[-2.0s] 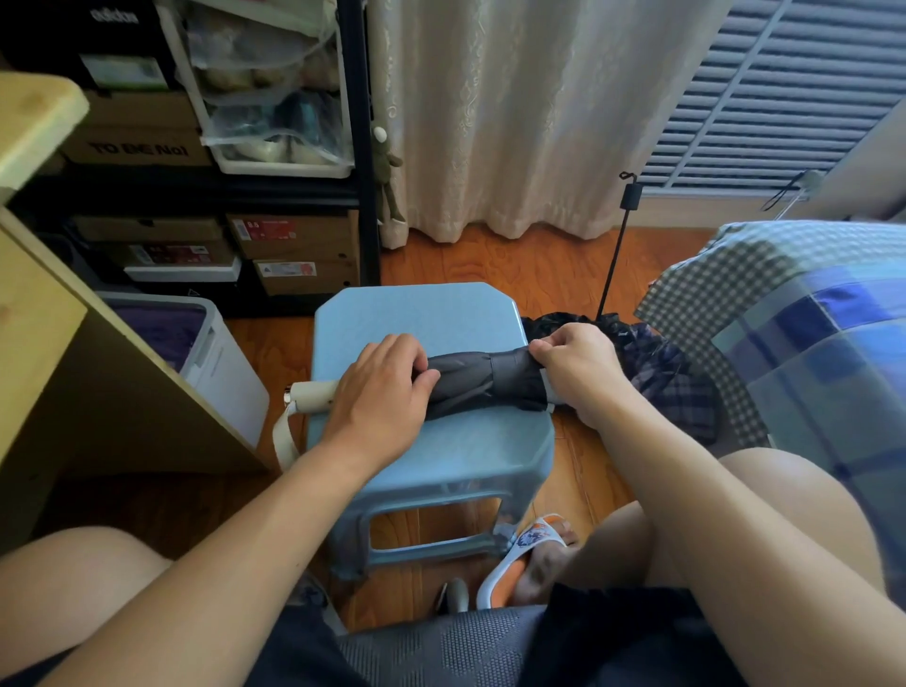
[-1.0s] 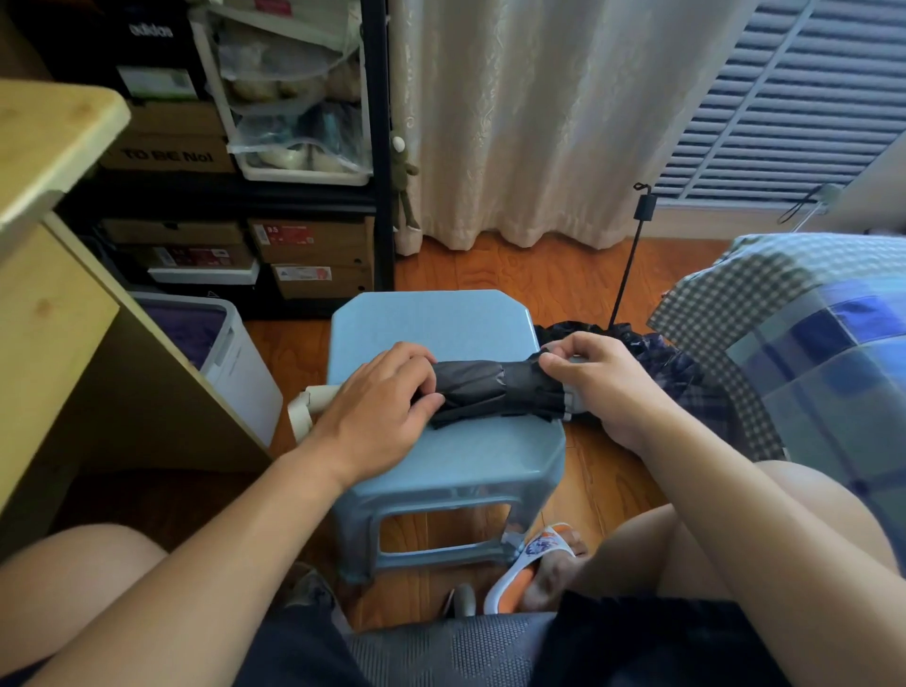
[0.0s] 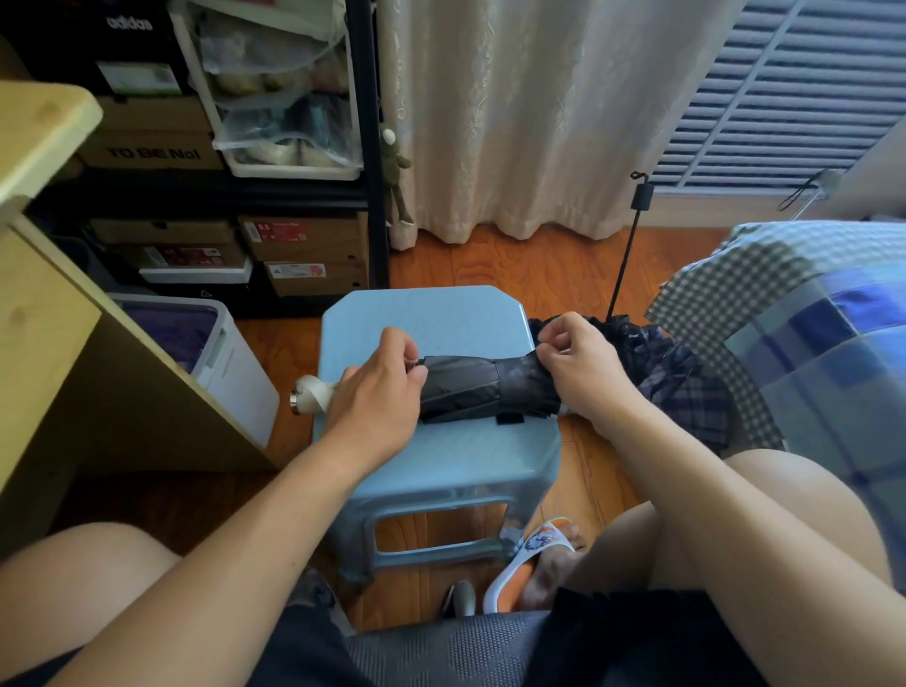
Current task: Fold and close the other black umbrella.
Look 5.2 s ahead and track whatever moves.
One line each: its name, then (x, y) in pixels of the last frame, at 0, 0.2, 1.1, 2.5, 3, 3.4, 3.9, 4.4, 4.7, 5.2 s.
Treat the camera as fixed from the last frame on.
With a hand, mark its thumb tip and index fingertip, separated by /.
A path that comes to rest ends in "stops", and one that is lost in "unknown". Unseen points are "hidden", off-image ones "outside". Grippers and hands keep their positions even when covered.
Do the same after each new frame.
black umbrella with cream handle: (450, 388) (449, 389) (448, 409) (445, 401) (445, 395) (446, 391) (442, 382) (426, 29) outside outside
left hand: (418, 359)/(411, 362) (421, 365)/(433, 372) (425, 388)/(407, 411) (424, 392)/(417, 397) (426, 398)/(417, 394) (422, 383)/(410, 392) (398, 402)/(394, 348) (473, 135)/(481, 166) outside (57, 13)/(58, 22)
right hand: (547, 339)/(541, 340) (538, 367)/(549, 364) (536, 358)/(547, 376) (534, 361)/(545, 383) (537, 344)/(536, 344) (533, 365)/(551, 385) (560, 305)/(552, 320) (471, 231)/(450, 270) outside/(441, 27) outside

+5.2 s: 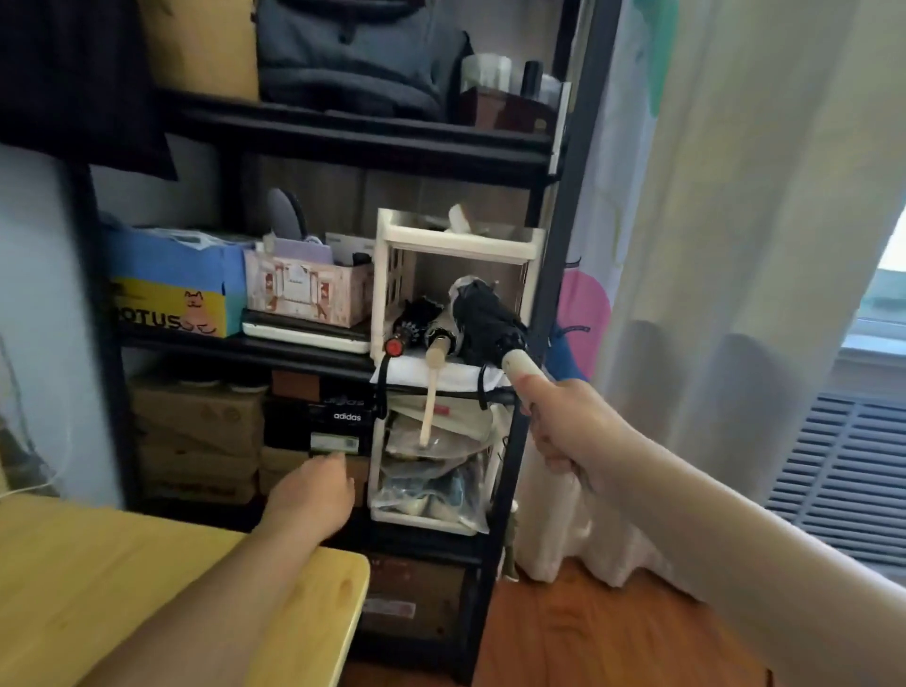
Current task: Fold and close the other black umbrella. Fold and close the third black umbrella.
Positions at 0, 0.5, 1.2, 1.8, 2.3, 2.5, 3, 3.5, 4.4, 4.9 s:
black umbrella with cream handle: (490, 331) (467, 308) (470, 322) stops
left hand: (351, 477)/(344, 474) (339, 498)/(338, 473) (365, 472)/(371, 464) outside outside outside outside outside outside outside
right hand: (515, 367)/(525, 415) (449, 330)/(467, 344) (509, 369)/(525, 371) outside outside outside (747, 676)/(743, 686) (886, 530)/(874, 531) (803, 632)/(789, 657) (768, 634)/(760, 667)

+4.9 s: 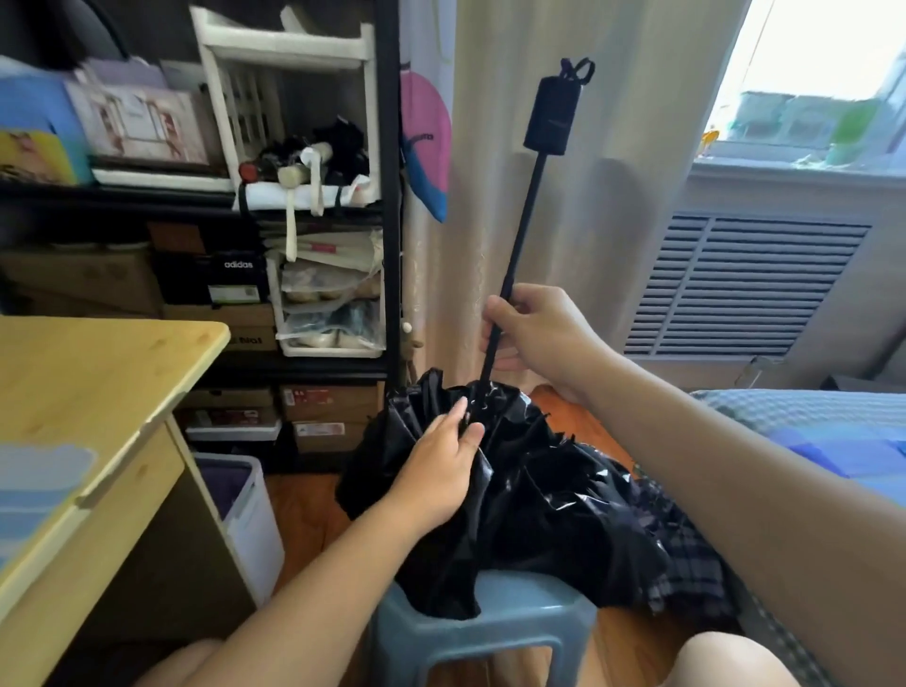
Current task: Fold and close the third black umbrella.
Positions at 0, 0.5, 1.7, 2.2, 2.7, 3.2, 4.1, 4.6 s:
black umbrella with black handle: (495, 475) (467, 490) (477, 500) (470, 510) (463, 526) (461, 528) (449, 521) (453, 522)
left hand: (480, 422)/(470, 397) (462, 415)/(454, 427) (469, 450)/(469, 460) (449, 454)/(459, 449) (452, 474)/(464, 437) (458, 446)/(453, 418) (463, 459)/(464, 429) (451, 456)/(455, 448)
right hand: (489, 298)/(485, 321) (492, 467)/(485, 441) (535, 507)/(523, 490) (556, 501)/(542, 487) (475, 484)/(473, 457) (453, 465)/(443, 443) (464, 469)/(465, 457) (522, 455)/(502, 436)

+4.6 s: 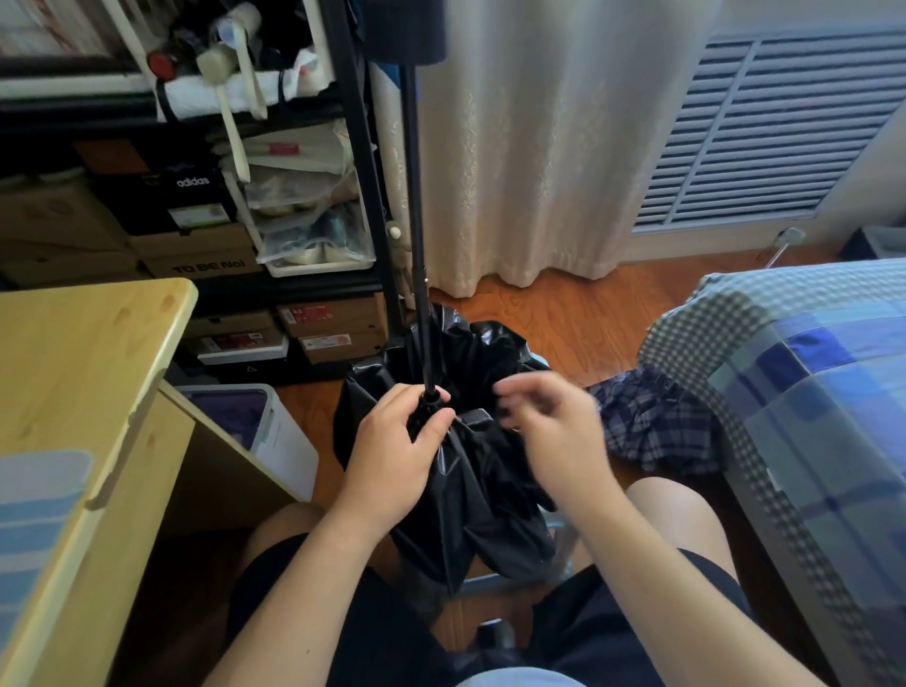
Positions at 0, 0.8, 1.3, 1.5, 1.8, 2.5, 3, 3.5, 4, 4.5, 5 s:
black umbrella with black handle: (456, 456) (465, 474) (470, 472) (472, 471) (476, 470) (456, 475) (460, 475) (456, 481) (448, 482) (453, 474) (461, 470)
left hand: (446, 407)/(450, 396) (459, 430)/(475, 395) (463, 413)/(463, 372) (457, 409)/(464, 391) (447, 412)/(454, 404) (454, 415)/(453, 382) (459, 423)/(464, 398) (454, 430)/(468, 399) (448, 436)/(443, 423) (442, 416)/(446, 386) (459, 403)/(465, 375)
right hand: (519, 397)/(497, 382) (477, 435)/(469, 429) (469, 423)/(464, 401) (470, 431)/(456, 407) (570, 389)/(549, 368) (461, 422)/(463, 411) (547, 374)/(527, 364) (500, 420)/(490, 408) (455, 436)/(447, 400) (459, 425)/(451, 386) (470, 423)/(447, 382)

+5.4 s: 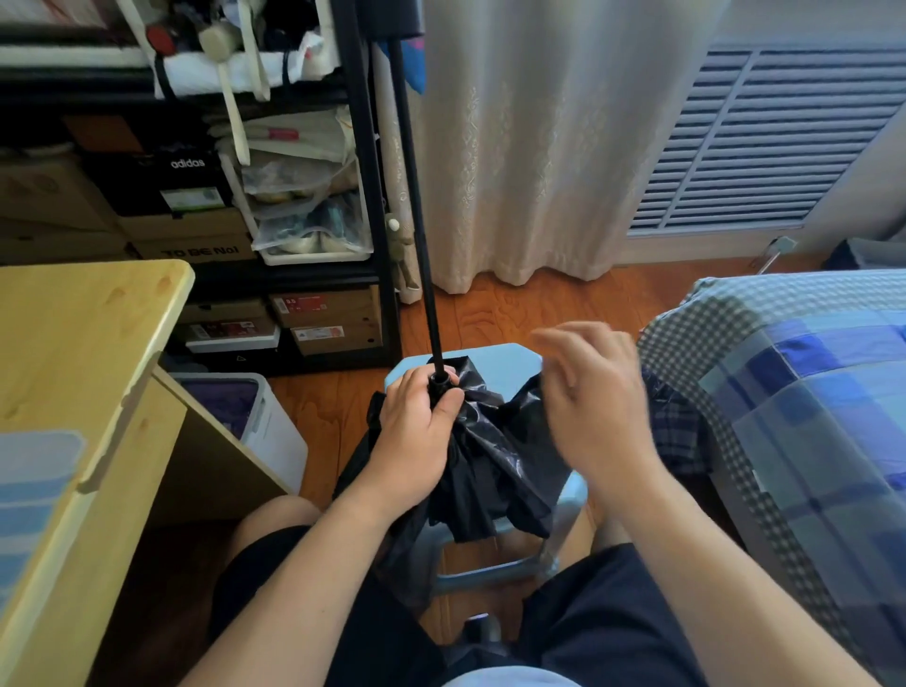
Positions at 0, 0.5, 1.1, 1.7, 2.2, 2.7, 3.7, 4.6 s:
black umbrella with black handle: (464, 453) (461, 455) (478, 452) (494, 425) (512, 432) (497, 431) (483, 436) (486, 413)
left hand: (454, 384)/(459, 370) (460, 388)/(473, 379) (473, 373)/(474, 382) (496, 355)/(490, 368) (511, 360)/(501, 378) (502, 357)/(494, 373) (492, 369)/(485, 355) (401, 365)/(399, 342)
right hand: (549, 365)/(535, 337) (488, 413)/(476, 412) (517, 340)/(502, 337) outside outside (465, 194)/(476, 249) (428, 310)/(454, 355) (541, 326)/(553, 333)

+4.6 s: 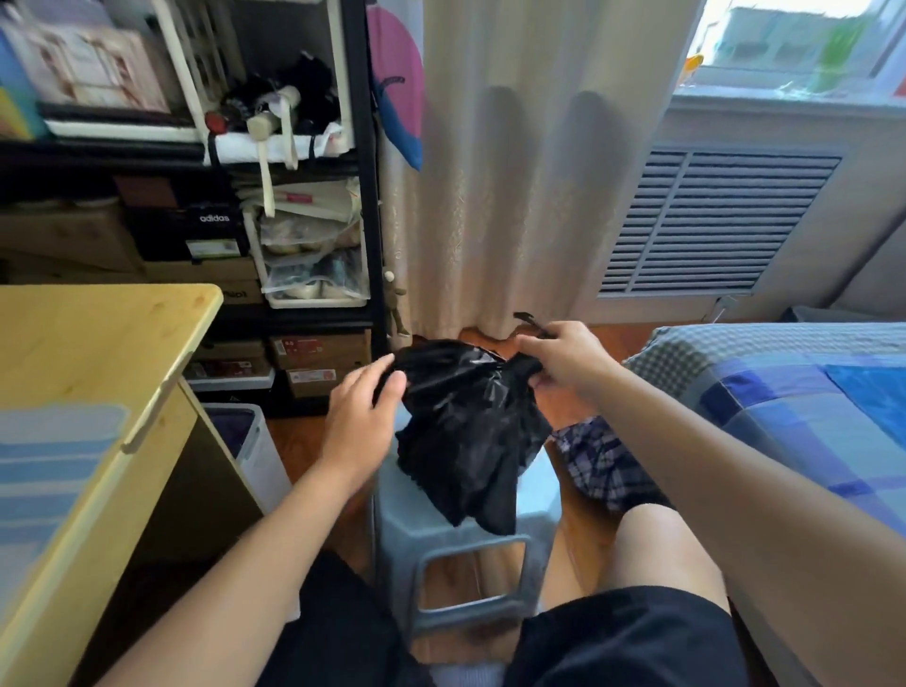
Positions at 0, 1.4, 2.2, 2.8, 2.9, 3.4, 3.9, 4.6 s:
black umbrella with black handle: (467, 418) (465, 443) (454, 409) (454, 413) (453, 413) (456, 407) stops
left hand: (396, 366)/(394, 354) (407, 439)/(406, 435) (393, 433)/(386, 415) (388, 437)/(388, 420) (387, 435)/(397, 429) (428, 421)/(413, 403) (431, 420)/(419, 394) (458, 439)/(444, 387)
right hand: (512, 342)/(523, 350) (521, 442)/(517, 422) (507, 479)/(520, 478) (478, 434)/(464, 406) (480, 423)/(467, 413) (463, 344)/(459, 335) (506, 383)/(498, 376) (512, 408)/(504, 392)

